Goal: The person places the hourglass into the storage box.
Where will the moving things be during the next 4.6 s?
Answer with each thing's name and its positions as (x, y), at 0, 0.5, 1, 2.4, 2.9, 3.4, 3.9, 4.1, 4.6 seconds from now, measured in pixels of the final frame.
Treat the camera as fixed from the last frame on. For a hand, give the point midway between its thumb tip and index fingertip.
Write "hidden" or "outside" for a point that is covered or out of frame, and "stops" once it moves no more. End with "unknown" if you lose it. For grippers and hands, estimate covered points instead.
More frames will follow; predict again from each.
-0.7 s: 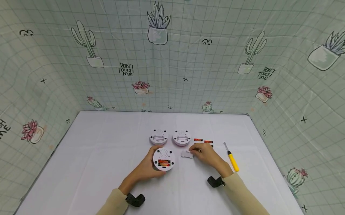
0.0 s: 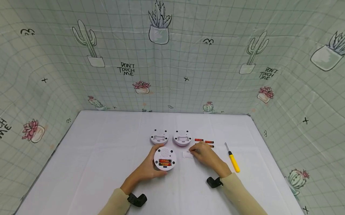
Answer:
yellow-handled screwdriver: (233, 159) (233, 159) (233, 159) (232, 156) (231, 155) (214, 150) (198, 150) (193, 152) (186, 159)
right hand: (191, 151) (191, 152) (190, 151) (231, 153) (230, 154) (213, 149) (196, 150) (190, 154) (185, 161)

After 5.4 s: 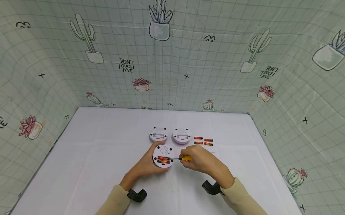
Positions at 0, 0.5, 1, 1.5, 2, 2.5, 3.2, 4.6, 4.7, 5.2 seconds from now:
yellow-handled screwdriver: (184, 158) (186, 159) (187, 158) (188, 157) (184, 160) (183, 160) (184, 160) (185, 159) (186, 158) (197, 154)
right hand: (183, 161) (184, 161) (184, 161) (186, 160) (182, 163) (182, 164) (183, 164) (183, 163) (184, 162) (196, 155)

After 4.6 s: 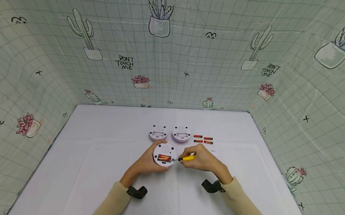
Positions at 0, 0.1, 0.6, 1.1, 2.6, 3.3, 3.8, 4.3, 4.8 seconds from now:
round white electronic device: (164, 155) (164, 155) (160, 152) (159, 153) (161, 153) (168, 153) (172, 156) stops
yellow-handled screwdriver: (185, 158) (186, 158) (197, 153) (219, 146) (238, 149) (239, 152) stops
red and black battery: (164, 159) (164, 160) (160, 157) (159, 158) (161, 159) (168, 158) (172, 162) (171, 163) (171, 160)
red and black battery: (165, 156) (164, 157) (160, 154) (160, 155) (162, 156) (169, 155) (172, 159) stops
left hand: (169, 153) (169, 153) (164, 150) (164, 151) (166, 152) (172, 151) (176, 154) stops
right hand: (183, 161) (184, 161) (196, 154) (217, 145) (236, 147) (225, 140) (181, 155) (176, 162) (177, 160)

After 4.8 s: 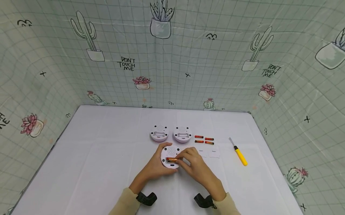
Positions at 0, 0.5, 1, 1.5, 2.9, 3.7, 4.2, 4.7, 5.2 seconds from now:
red and black battery: (172, 159) (192, 150) (217, 141) (220, 139) stops
right hand: (178, 160) (196, 150) (220, 140) (223, 138) (193, 146) (178, 156) (177, 156) stops

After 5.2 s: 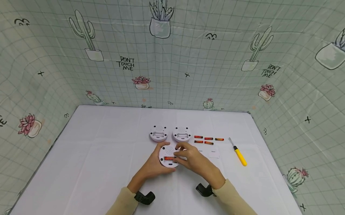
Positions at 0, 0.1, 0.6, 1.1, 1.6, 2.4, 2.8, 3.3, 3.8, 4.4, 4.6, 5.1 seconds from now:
round white electronic device: (170, 156) (170, 155) (169, 155) (167, 153) (168, 153) (168, 153) (168, 154) (167, 154) (168, 153) (167, 152) (164, 151) (150, 143)
red and black battery: (169, 158) (170, 158) (169, 156) (179, 152) (206, 147) (220, 144) stops
left hand: (174, 154) (174, 154) (173, 152) (171, 151) (171, 152) (172, 152) (172, 152) (171, 152) (171, 151) (170, 151) (167, 150) (153, 142)
right hand: (175, 157) (175, 157) (175, 156) (184, 152) (209, 146) (224, 144) (223, 145) (223, 143) (214, 140) (176, 151) (172, 150) (158, 142)

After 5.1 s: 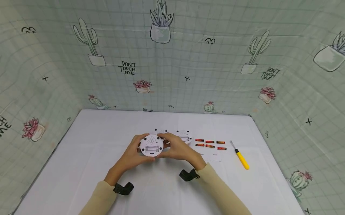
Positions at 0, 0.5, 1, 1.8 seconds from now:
round white electronic device: (151, 146) (140, 137) (136, 135) (135, 137)
left hand: (154, 145) (141, 137) (138, 135) (136, 137)
right hand: (159, 145) (146, 136) stops

